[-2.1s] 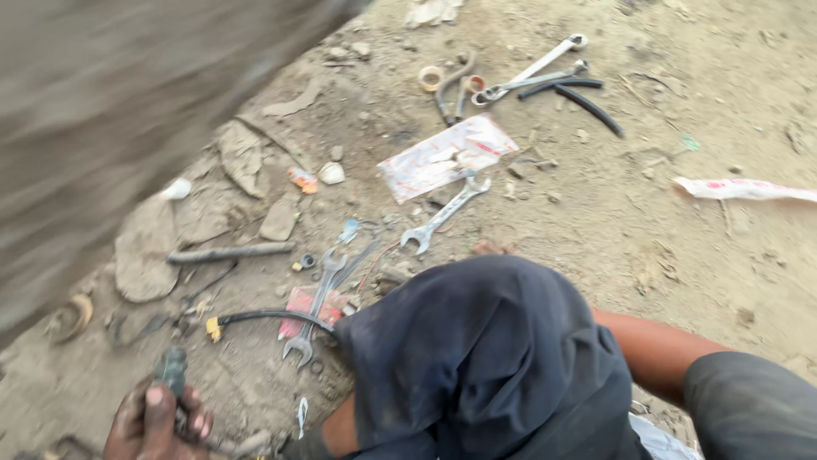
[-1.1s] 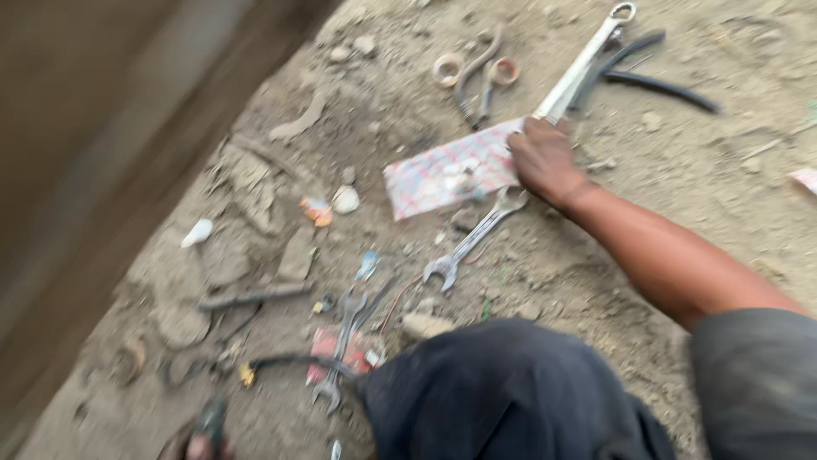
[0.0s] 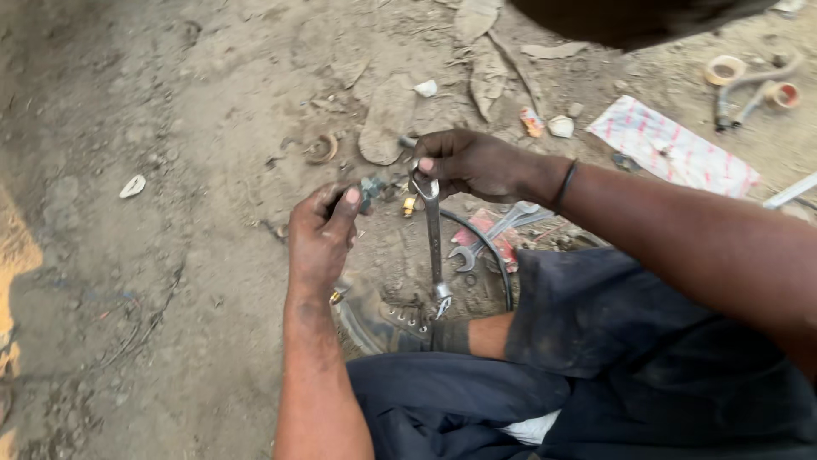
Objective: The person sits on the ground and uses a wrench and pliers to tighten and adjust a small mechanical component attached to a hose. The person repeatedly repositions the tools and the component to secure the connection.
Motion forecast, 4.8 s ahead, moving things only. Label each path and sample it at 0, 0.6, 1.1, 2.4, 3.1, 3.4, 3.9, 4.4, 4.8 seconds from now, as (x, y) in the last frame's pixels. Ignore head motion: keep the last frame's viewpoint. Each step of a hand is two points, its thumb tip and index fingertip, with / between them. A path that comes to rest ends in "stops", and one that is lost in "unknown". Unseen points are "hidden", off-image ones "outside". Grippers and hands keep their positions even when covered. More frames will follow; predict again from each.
grey hose with metal fitting and brass end: (366, 195) (357, 188) (372, 198) (333, 264) (332, 265) (344, 253) (351, 250) (351, 256) (350, 257)
dark offset ring spanner: (434, 236) (417, 230) (429, 233) (405, 234) (407, 234) (424, 237) (443, 249) (412, 213) (387, 184)
dark open-ended wrench: (493, 234) (493, 234) (493, 234) (488, 236) (479, 185) (446, 214) (402, 195) (393, 198) (394, 210)
left hand: (358, 189)/(366, 187) (348, 185)/(353, 180) (360, 192)/(368, 188) (328, 181)/(356, 183) (329, 176)/(358, 186) (344, 171)/(371, 178) (354, 164)/(379, 171) (361, 162)/(384, 172) (364, 163)/(389, 175)
right hand: (421, 163)/(415, 175) (411, 151)/(393, 171) (394, 162)/(391, 203) (489, 228)/(492, 222) (527, 185)/(523, 184) (491, 223)/(487, 215) (455, 215)/(463, 225) (446, 230)/(450, 231) (448, 245)/(446, 236)

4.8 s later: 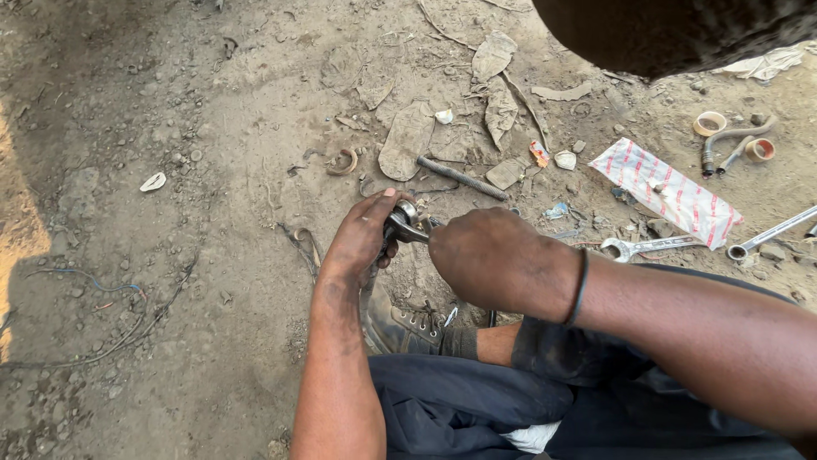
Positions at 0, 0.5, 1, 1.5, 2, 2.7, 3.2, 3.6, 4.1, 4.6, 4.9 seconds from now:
dark offset ring spanner: (407, 211) (427, 229) (428, 232) (435, 255) (422, 236) (421, 235) (429, 238) (427, 245) (425, 234) (424, 236) (432, 240)
dark open-ended wrench: (419, 235) (424, 241) (412, 246) (442, 250) (424, 249) (413, 246) (407, 251) (423, 263) (424, 244) (416, 247) (416, 253)
left hand: (391, 192)/(412, 204) (390, 194)/(406, 201) (387, 189)/(396, 189) (387, 200)/(393, 203) (382, 199)/(391, 202) (379, 200)/(392, 203) (380, 200)/(392, 202) (383, 200)/(389, 203) (386, 201)/(398, 205) stops
right hand: (462, 271)/(462, 262) (476, 274)/(466, 257) (428, 270)/(427, 253) (496, 285)/(474, 256) (468, 281)/(457, 266) (460, 286)/(447, 262) (420, 272)/(418, 260) (443, 288)/(447, 279) (472, 274)/(463, 262) (455, 290)/(448, 267) (433, 278)/(432, 256)

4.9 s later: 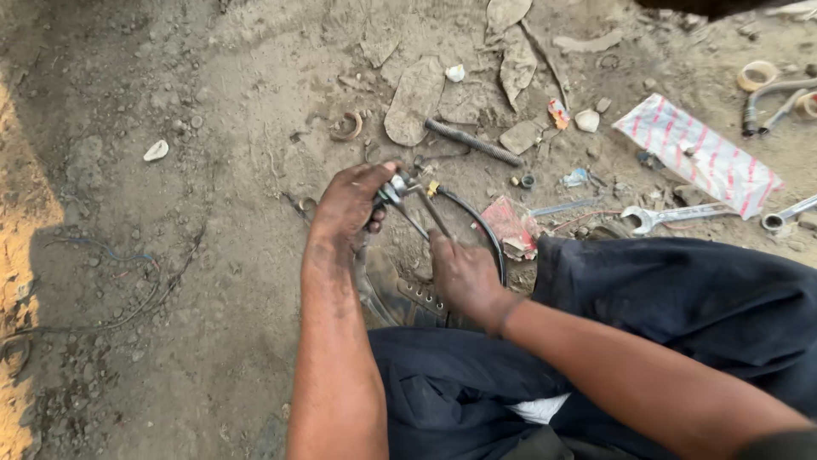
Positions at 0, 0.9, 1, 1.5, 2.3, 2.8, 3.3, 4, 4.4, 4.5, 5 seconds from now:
grey hose with metal fitting and brass end: (361, 249) (371, 250) (372, 251) (365, 248) (375, 244) (385, 251) (384, 253) (389, 253) (399, 253) stops
dark offset ring spanner: (434, 215) (445, 228) (446, 229) (425, 207) (441, 207) (452, 238) (443, 207) (453, 218) (469, 230) (471, 230) (465, 223)
dark open-ended wrench: (419, 227) (450, 223) (448, 220) (423, 221) (432, 219) (451, 226) (445, 222) (456, 229) (460, 224) (468, 222) (461, 220)
left hand: (388, 169)/(398, 173) (395, 164)/(394, 171) (397, 164)/(397, 172) (391, 168)/(393, 170) (408, 166)/(408, 168) (412, 166)/(414, 177) (399, 166)/(409, 173) (404, 166)/(418, 180) (407, 170)/(431, 183) stops
right hand: (436, 253)/(435, 230) (494, 253)/(477, 230) (498, 248)/(479, 229) (466, 256)/(451, 234) (450, 246)/(453, 231) (470, 253)/(467, 230) (468, 246)/(460, 222) (499, 256)/(484, 235) (511, 256)/(493, 238) (517, 252)/(496, 235) (506, 244)/(506, 240)

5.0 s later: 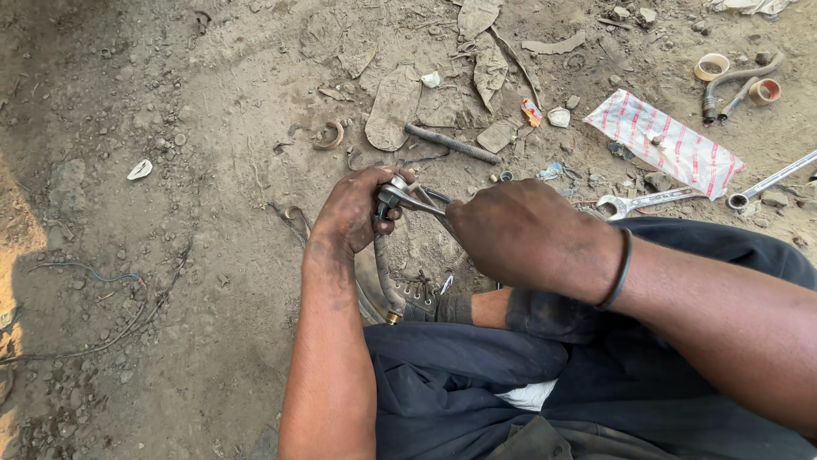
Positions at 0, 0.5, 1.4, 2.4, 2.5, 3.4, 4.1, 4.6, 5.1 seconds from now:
grey hose with metal fitting and brass end: (380, 252) (382, 251) (378, 245) (382, 251) (383, 249) (359, 247) (379, 254) (386, 255) (379, 255)
dark offset ring spanner: (440, 217) (422, 195) (452, 221) (442, 210) (439, 202) (422, 205) (433, 216) (453, 228) (434, 211)
dark open-ended wrench: (431, 210) (418, 204) (434, 199) (434, 209) (434, 208) (414, 217) (430, 227) (451, 220) (425, 222)
left hand: (385, 170)/(409, 179) (390, 171)/(412, 183) (393, 193)/(409, 164) (396, 184)/(417, 171) (400, 172)/(417, 176) (384, 168)/(394, 169) (389, 167)/(396, 175) (401, 169)/(409, 181) (396, 174)/(399, 178)
right hand: (475, 230)/(476, 227) (467, 228)/(472, 232) (485, 225)/(475, 220) (478, 235)/(477, 231) (483, 238)/(479, 234) (452, 253)/(452, 244) (457, 257)/(464, 251) (489, 233)/(483, 223) (466, 252)/(463, 243)

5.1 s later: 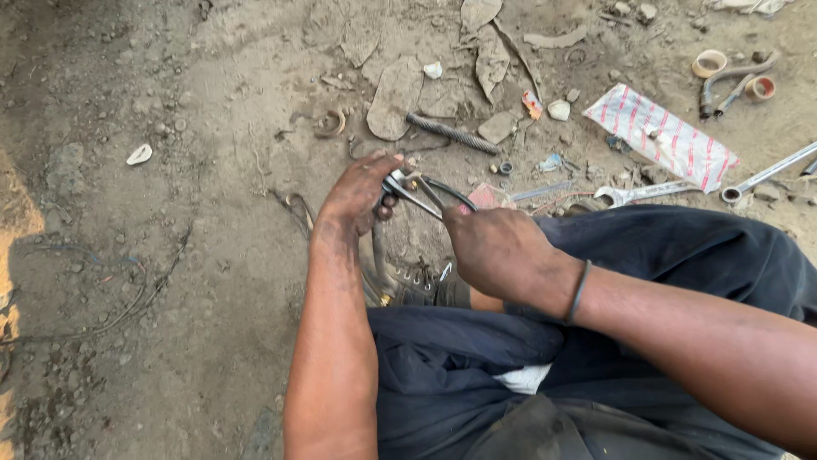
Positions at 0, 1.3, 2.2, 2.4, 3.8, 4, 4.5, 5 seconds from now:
dark offset ring spanner: (433, 198) (447, 213) (427, 195) (433, 199) (434, 221) (435, 213) (436, 217) (444, 222)
dark open-ended wrench: (425, 207) (447, 213) (420, 209) (423, 213) (446, 216) (437, 204) stops
left hand: (396, 160)/(400, 165) (396, 162)/(404, 173) (388, 163)/(398, 174) (395, 158)/(401, 164) (392, 151)/(399, 167) (400, 146)/(409, 158) (404, 158)/(411, 167) (409, 146)/(414, 159)
right hand: (465, 237)/(461, 229) (484, 240)/(484, 224) (461, 243)/(457, 231) (449, 239)/(452, 234) (489, 251)/(479, 225) (477, 225)/(472, 214) stops

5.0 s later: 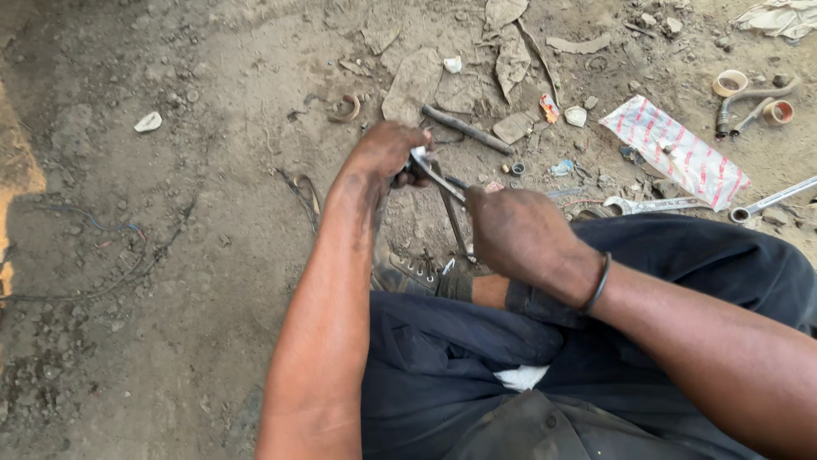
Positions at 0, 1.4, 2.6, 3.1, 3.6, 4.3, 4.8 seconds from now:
grey hose with metal fitting and brass end: (382, 217) (371, 232) (398, 231) (402, 227) (427, 177) stops
dark open-ended wrench: (449, 189) (438, 212) (454, 147) (437, 155) (462, 137) (454, 152) (455, 154)
left hand: (425, 135)/(428, 148) (404, 154)/(410, 164) (431, 163)/(435, 172) (428, 132)/(438, 170) (425, 189)/(427, 167) (429, 178)/(422, 148) (426, 178)/(423, 144)
right hand: (486, 216)/(484, 211) (491, 234)/(478, 225) (425, 190)/(422, 170) (419, 210)/(430, 179) (437, 185)/(445, 153) (448, 172)/(451, 167) (442, 171)/(445, 161)

